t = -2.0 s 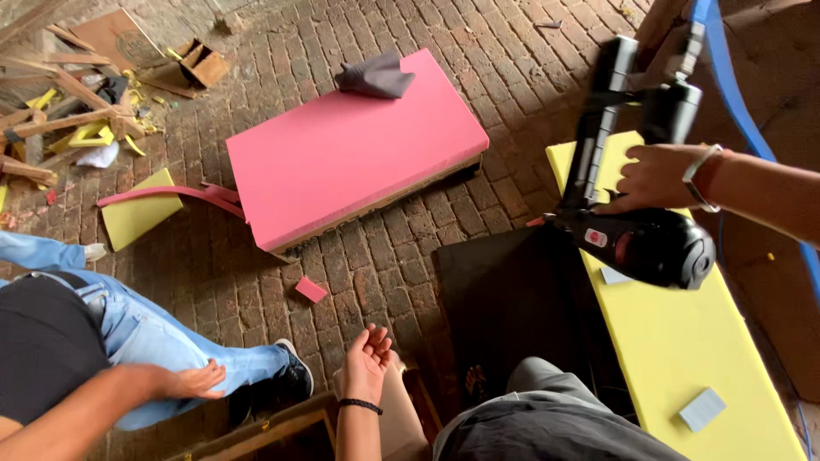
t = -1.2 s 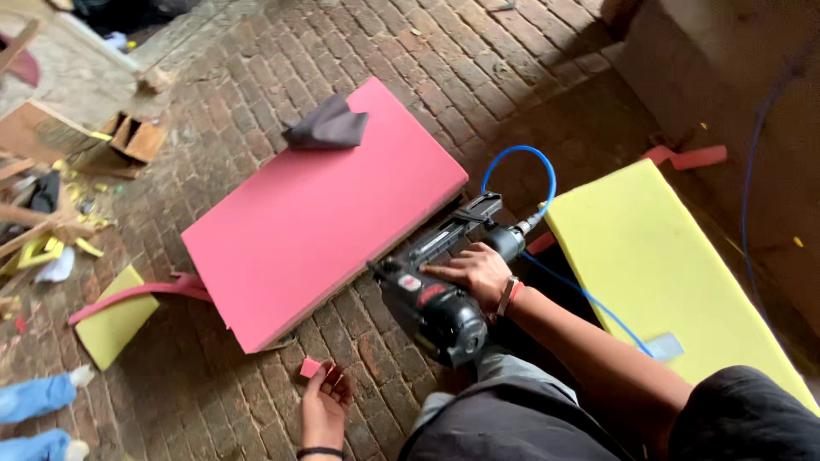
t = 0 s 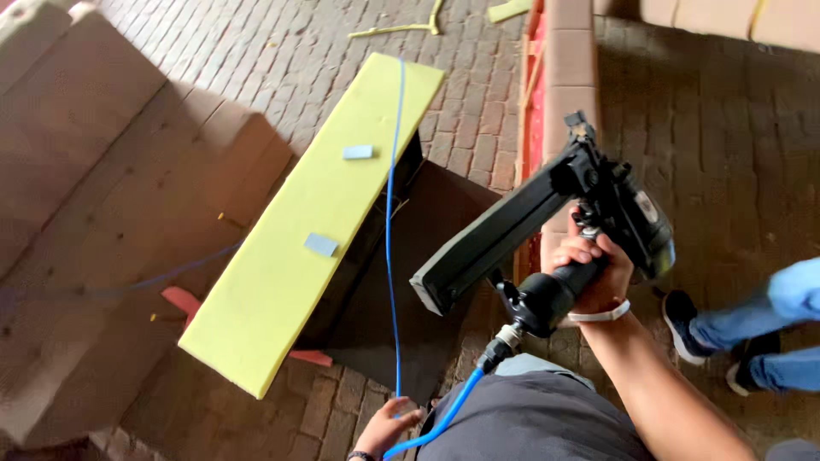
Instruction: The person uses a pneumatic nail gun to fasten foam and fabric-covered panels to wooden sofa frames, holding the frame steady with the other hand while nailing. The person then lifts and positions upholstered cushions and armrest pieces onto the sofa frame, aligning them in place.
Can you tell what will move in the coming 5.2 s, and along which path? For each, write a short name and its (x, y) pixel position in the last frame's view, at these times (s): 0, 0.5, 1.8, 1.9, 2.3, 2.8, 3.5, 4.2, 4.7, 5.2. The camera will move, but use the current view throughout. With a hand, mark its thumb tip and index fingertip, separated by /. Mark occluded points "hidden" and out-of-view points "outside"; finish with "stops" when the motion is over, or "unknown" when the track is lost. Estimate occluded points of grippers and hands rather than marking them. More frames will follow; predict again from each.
black pneumatic nail gun: (564, 230) (785, 302) outside outside outside outside outside outside outside outside
blue air hose: (391, 282) (439, 311) (678, 81) (706, 56) (692, 5) outside outside outside outside outside
left hand: (414, 411)/(407, 397) (432, 374)/(434, 377) (696, 4)/outside outside outside outside outside outside outside outside
right hand: (602, 241)/(575, 214) outside outside outside outside outside outside outside outside outside

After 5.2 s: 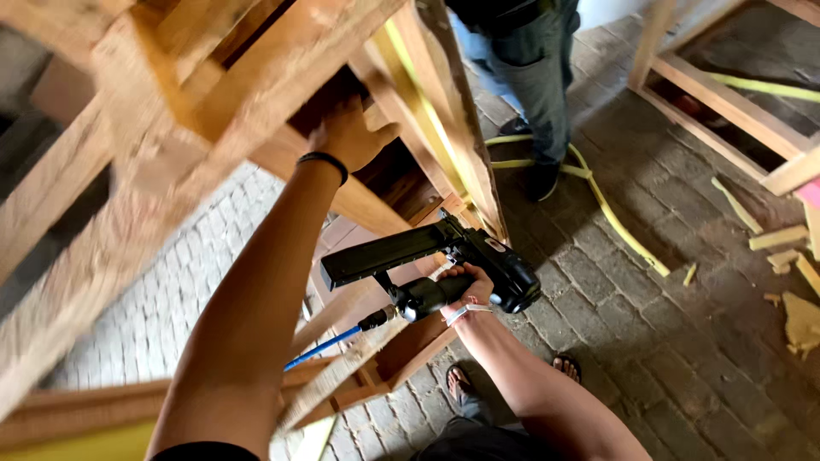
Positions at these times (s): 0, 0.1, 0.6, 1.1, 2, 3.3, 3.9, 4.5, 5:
black pneumatic nail gun: (442, 262) (444, 257) (438, 251) (429, 235) (421, 260) (457, 287) stops
blue air hose: (320, 347) (328, 322) (339, 284) (177, 315) (156, 372) (254, 304) (237, 308) (243, 312) (243, 316)
left hand: (397, 129)/(357, 97) (406, 116)/(366, 101) (391, 124)/(369, 125) (384, 130)/(361, 135) (362, 157)/(346, 153) (406, 280)/(415, 261) (411, 276)/(416, 263) (411, 283)/(418, 270) (417, 287)/(424, 268)
right hand: (467, 264)/(466, 270) (465, 259)/(464, 265) (465, 259)/(464, 260) (457, 247)/(457, 248) (447, 263)/(445, 269) (523, 252)/(523, 269) (442, 180)/(441, 174) (468, 180)/(453, 180) (447, 185)/(440, 186)

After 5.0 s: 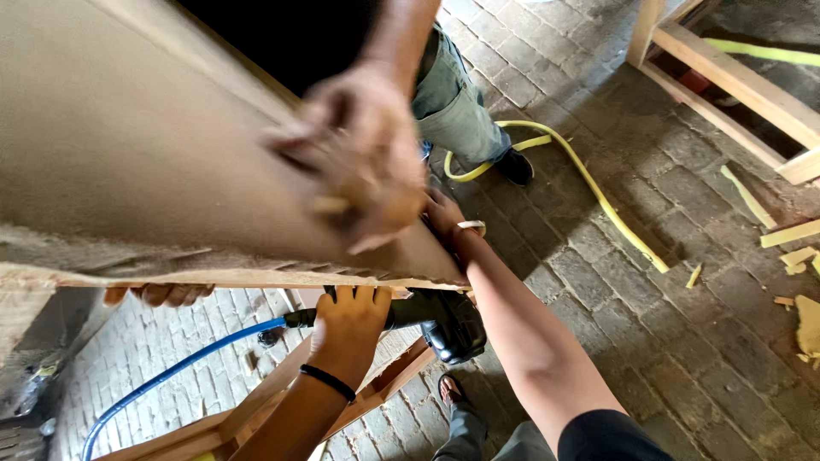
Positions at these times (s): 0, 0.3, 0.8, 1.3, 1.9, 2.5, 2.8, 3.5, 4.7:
black pneumatic nail gun: (416, 311) (419, 315) (416, 321) (416, 322) (415, 327) (396, 302) (411, 303) (399, 289) (420, 327)
blue air hose: (164, 375) (158, 378) (163, 375) (165, 374) (167, 383) (155, 375) (194, 338) (237, 312) (249, 445)
left hand: (372, 314)/(378, 293) (368, 318)/(377, 292) (366, 317)/(375, 297) (364, 319)/(372, 301) (374, 327)/(375, 311) (376, 315)/(382, 302) (391, 318)/(392, 311) (280, 235)/(271, 228) (297, 207)/(270, 209)
right hand: (410, 187)/(405, 186) (422, 193)/(417, 191) (431, 191)/(427, 182) (408, 198)/(421, 179) (418, 209)/(411, 194) (446, 335)/(411, 335) (437, 303)/(422, 289) (429, 299)/(426, 300) (439, 331)/(436, 333)

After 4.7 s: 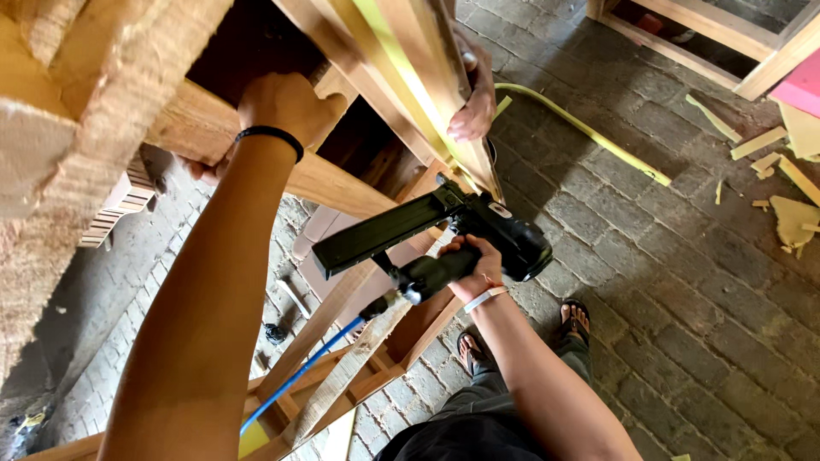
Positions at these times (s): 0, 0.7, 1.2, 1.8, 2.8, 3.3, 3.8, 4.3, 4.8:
black pneumatic nail gun: (448, 237) (430, 227) (434, 228) (431, 230) (440, 245) (410, 262) (412, 263) (445, 279) (553, 191)
blue air hose: (301, 368) (331, 381) (327, 379) (333, 362) (338, 387) (335, 405) (340, 409) (390, 413) (491, 323)
left hand: (333, 100)/(302, 113) (356, 174)/(339, 167) (356, 177)/(338, 174) (349, 188)/(338, 189) (361, 184)/(339, 177) (358, 183)/(335, 183) (347, 182)/(337, 183) (351, 180)/(344, 171) (253, 160)/(256, 150)
right hand: (468, 237)/(465, 239) (439, 236)/(439, 238) (443, 241)/(442, 244) (441, 241)/(435, 236) (448, 257)/(444, 262) (418, 275)/(415, 276) (422, 274)/(415, 271) (456, 288)/(443, 278) (520, 236)/(523, 218)

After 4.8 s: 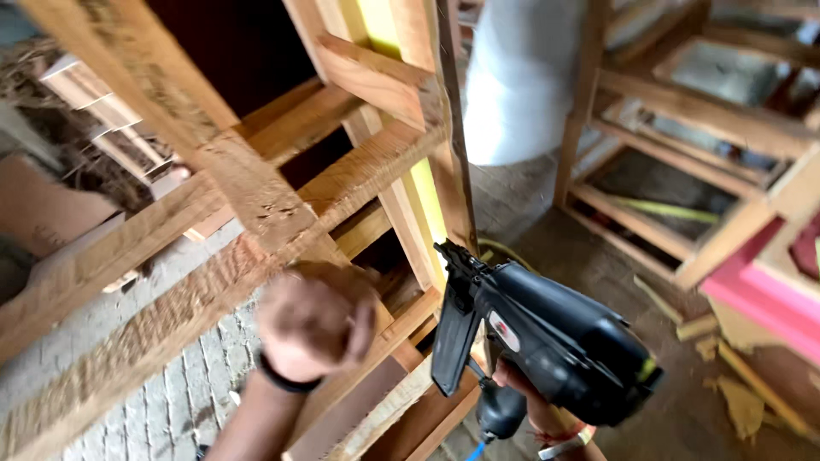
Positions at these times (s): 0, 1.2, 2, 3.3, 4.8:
blue air hose: (477, 452) (339, 144) (264, 49) (247, 61) (267, 29)
left hand: (371, 280)/(370, 275) (244, 192)/(244, 196) (237, 140)/(240, 171) outside outside

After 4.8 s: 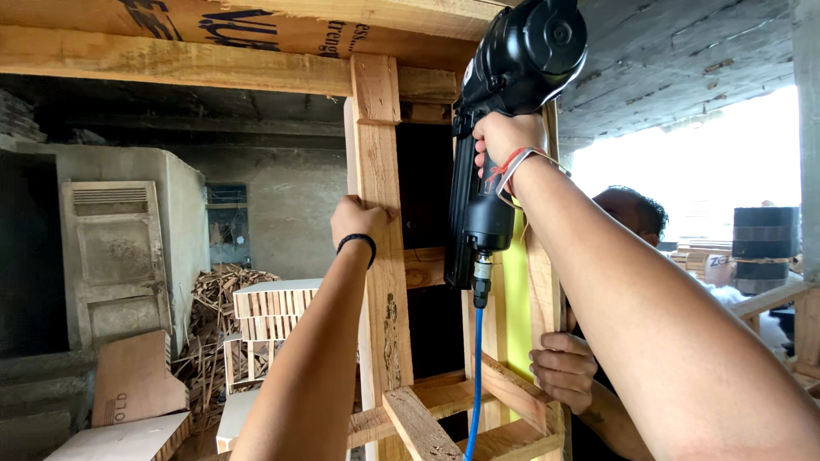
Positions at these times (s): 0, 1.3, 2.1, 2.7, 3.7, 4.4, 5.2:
black pneumatic nail gun: (502, 122) (493, 113) (492, 108) (470, 116) (490, 114) (483, 125) (511, 116)
blue air hose: (478, 384) (477, 370) (480, 371) (485, 370) (448, 378) (446, 385) (487, 383)
left hand: (399, 204)/(371, 201) (403, 207)/(377, 212) (399, 213)/(375, 221) (398, 215)/(376, 218) (392, 218)/(379, 218) (385, 219)/(376, 219) (395, 219)/(376, 230)
right hand: (474, 128)/(476, 133) (470, 119)/(473, 124) (476, 123)/(477, 128) (455, 130)/(458, 134) (481, 114)/(480, 121) (465, 120)/(469, 127) (489, 124)/(492, 127)

